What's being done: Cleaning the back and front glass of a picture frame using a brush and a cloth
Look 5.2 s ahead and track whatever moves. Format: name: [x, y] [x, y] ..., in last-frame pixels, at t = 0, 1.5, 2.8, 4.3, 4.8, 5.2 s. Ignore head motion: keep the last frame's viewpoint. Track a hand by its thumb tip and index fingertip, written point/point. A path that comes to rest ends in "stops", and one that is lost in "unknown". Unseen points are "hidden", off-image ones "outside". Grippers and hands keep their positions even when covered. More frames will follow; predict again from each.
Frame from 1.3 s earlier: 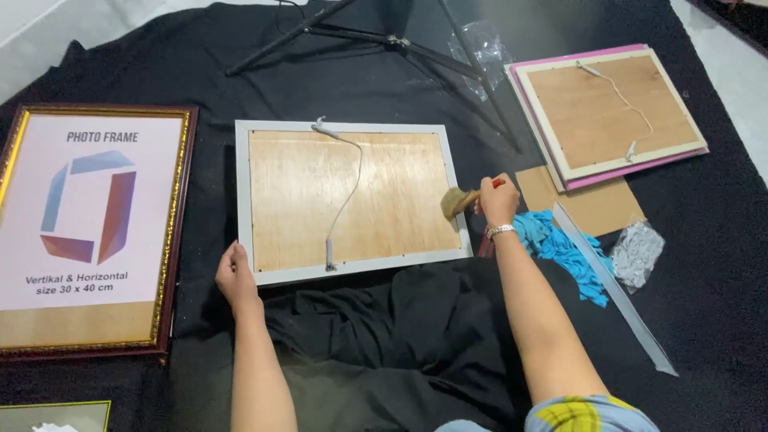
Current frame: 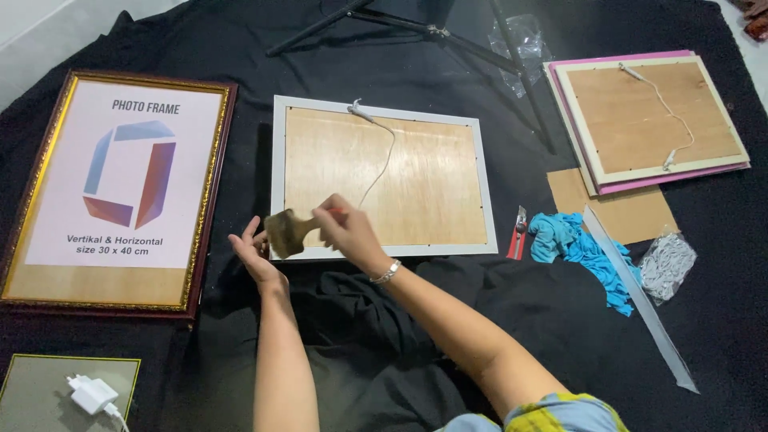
paintbrush with red-tipped wooden handle: [300, 227] [392, 185] [463, 146] [483, 115] [536, 170] [531, 203]
left hand: [229, 235]/[257, 214] [235, 232]/[261, 216] [235, 231]/[262, 214] [246, 220]/[260, 210] [256, 215]/[262, 215] [277, 222]/[268, 224]
right hand: [314, 211]/[318, 216] [415, 168]/[414, 173] [488, 132]/[490, 139] [505, 107]/[503, 113] [529, 171]/[530, 173] [501, 243]/[509, 218]

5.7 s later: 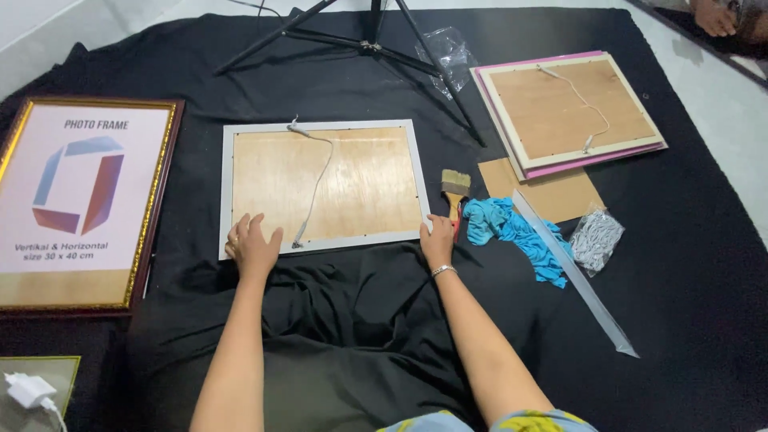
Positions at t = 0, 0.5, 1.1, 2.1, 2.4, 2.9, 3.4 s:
black tulip picture frame with white-edged wooden back: [324, 186] [322, 190] [325, 194] [344, 258] [340, 267] [330, 241] [328, 201]
left hand: [281, 230]/[263, 217] [224, 250]/[210, 248] [225, 253]/[212, 255] [203, 303]/[192, 323] [194, 317]/[165, 283] [181, 274]/[197, 277] [211, 223]/[220, 200]
right hand: [422, 225]/[427, 216] [421, 237]/[434, 227] [434, 233]/[440, 229] [488, 283]/[481, 287] [487, 291]/[490, 294] [480, 257]/[482, 231] [475, 169]/[466, 160]

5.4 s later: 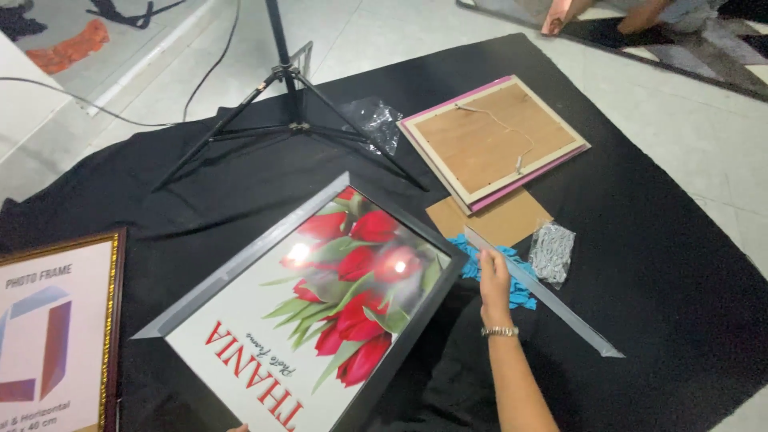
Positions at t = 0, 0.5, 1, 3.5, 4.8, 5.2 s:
black tulip picture frame with white-edged wooden back: hidden [386, 234] [445, 196] [495, 144] stops
right hand: [481, 251]/[478, 249] [432, 285]/[424, 272] [439, 273]/[428, 265] [373, 349]/[378, 359] unknown

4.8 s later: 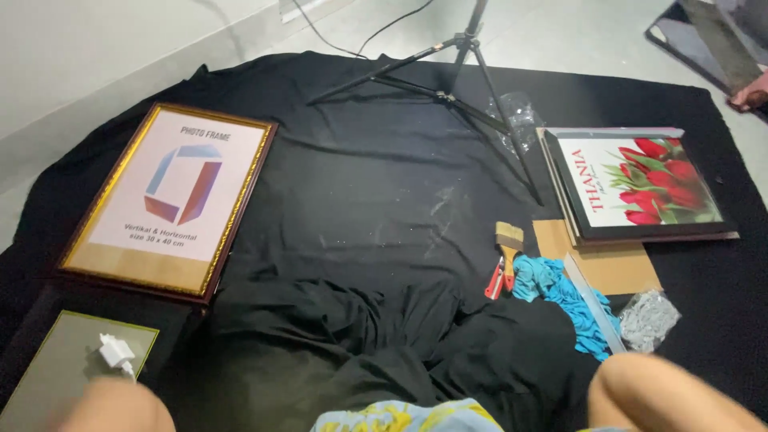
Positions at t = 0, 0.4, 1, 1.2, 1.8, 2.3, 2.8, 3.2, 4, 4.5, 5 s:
gold and brown photo frame: [175, 198] [175, 198] [175, 198] [175, 198] [175, 197] [184, 193] [187, 193] [184, 196] [183, 193] [175, 196] [232, 181]

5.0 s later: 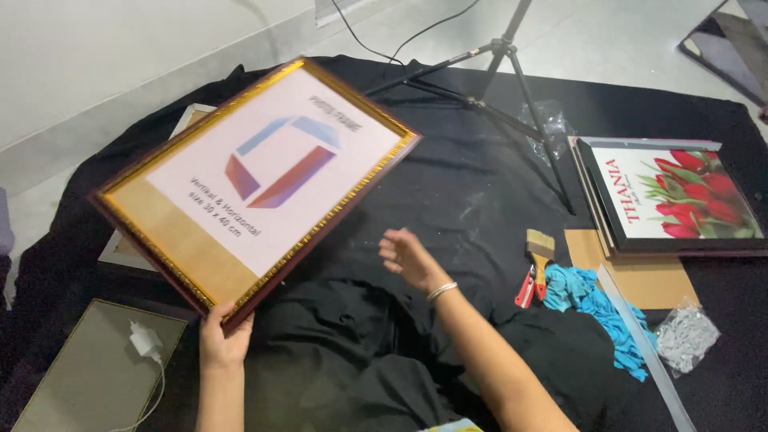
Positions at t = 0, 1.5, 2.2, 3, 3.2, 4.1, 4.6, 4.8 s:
paintbrush with red-tipped wooden handle: [540, 256] [540, 256] [540, 256] [538, 239] [541, 241] [563, 252] [530, 234] [516, 230]
gold and brown photo frame: [262, 182] [427, 214] [415, 211] [408, 201] [410, 201] [423, 206] stops
left hand: [229, 307]/[228, 287] [336, 252]/[338, 238] [307, 236]/[321, 244] [297, 232]/[312, 243] [306, 229]/[317, 240] [330, 226]/[328, 236] [334, 235]/[325, 246] [328, 223]/[321, 240]
right hand: [402, 233]/[388, 235] [503, 262]/[503, 263] [479, 264]/[478, 268] [533, 257]/[540, 250] [534, 263]/[547, 258] [568, 255]/[573, 256] [538, 225]/[541, 231] [520, 221]/[526, 232]

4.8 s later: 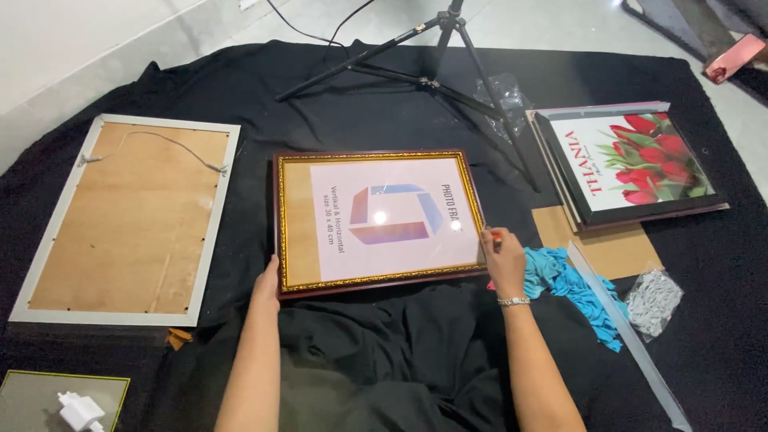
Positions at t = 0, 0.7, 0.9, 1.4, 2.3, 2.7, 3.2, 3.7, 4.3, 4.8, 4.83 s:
paintbrush with red-tipped wooden handle: [478, 230] [286, 237] [274, 218] [454, 209] [286, 170] [327, 166] [486, 159] [406, 169] [285, 125] [485, 130] [489, 127]
gold and brown photo frame: [378, 218] [378, 209] [376, 208] stops
left hand: [278, 248]/[274, 263] [246, 235]/[272, 251] [240, 236]/[265, 251] [243, 238]/[269, 252] stops
right hand: [482, 227]/[488, 236] [300, 236]/[302, 232] [288, 210]/[291, 215] [465, 204]/[467, 201] [303, 173]/[307, 177] [342, 171]/[346, 168] [487, 162]/[490, 164] [384, 171]/[394, 164] [311, 119]/[312, 125] [484, 140]/[492, 143] [491, 138]/[498, 141]

